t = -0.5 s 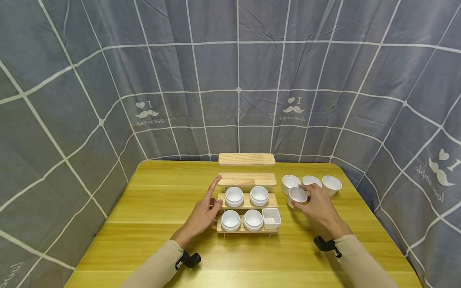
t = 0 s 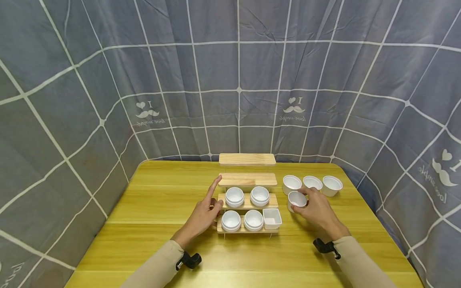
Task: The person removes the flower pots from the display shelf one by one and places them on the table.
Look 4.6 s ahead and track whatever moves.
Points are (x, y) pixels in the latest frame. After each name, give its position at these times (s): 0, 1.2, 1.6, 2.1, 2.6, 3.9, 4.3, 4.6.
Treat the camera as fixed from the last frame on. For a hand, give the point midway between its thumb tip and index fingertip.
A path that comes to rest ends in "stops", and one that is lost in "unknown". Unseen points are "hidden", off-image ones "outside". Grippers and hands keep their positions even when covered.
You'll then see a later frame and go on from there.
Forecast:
right hand: (293, 201) (295, 197) (295, 193) (289, 189) (281, 189) (260, 194) (255, 196) (256, 196)

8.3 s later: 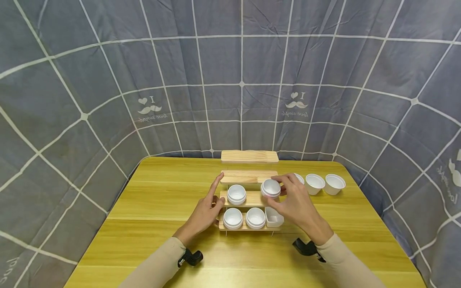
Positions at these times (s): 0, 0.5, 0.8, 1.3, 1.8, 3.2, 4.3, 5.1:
small round white flower pot: (270, 190) (275, 188) (279, 187) (287, 184) (296, 182) (315, 187) (322, 193) (322, 198)
right hand: (267, 189) (272, 188) (276, 186) (283, 183) (291, 182) (311, 188) (318, 194) (318, 199)

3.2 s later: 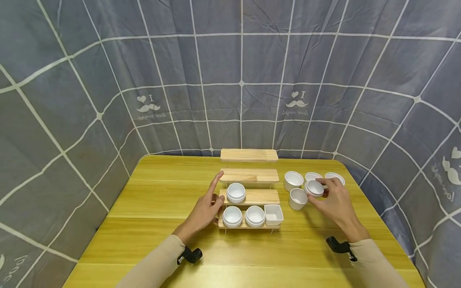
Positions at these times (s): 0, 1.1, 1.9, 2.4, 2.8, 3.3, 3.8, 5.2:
small round white flower pot: (314, 189) (321, 195) (322, 199) stops
right hand: (311, 189) (317, 195) (317, 200) (317, 201) (317, 201) (317, 199) (318, 196) (303, 185)

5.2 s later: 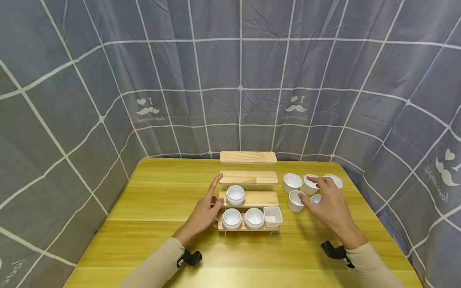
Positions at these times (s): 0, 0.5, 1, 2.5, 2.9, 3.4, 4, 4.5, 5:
right hand: (302, 187) (290, 186) (273, 187) (237, 194) (235, 196) stops

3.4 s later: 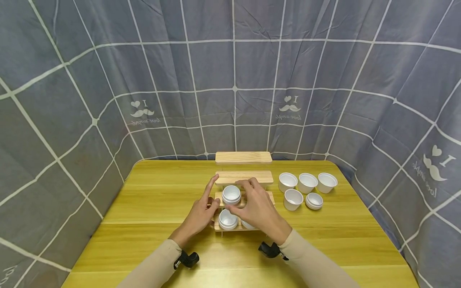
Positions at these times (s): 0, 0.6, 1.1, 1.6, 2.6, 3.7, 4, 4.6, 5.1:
small round white flower pot: (231, 195) (231, 195) (232, 195) (232, 195) (240, 192) (268, 190) (277, 188) (294, 187) (304, 188)
right hand: (228, 197) (228, 196) (228, 196) (228, 196) (236, 193) (265, 191) (275, 188) (292, 186) (301, 188)

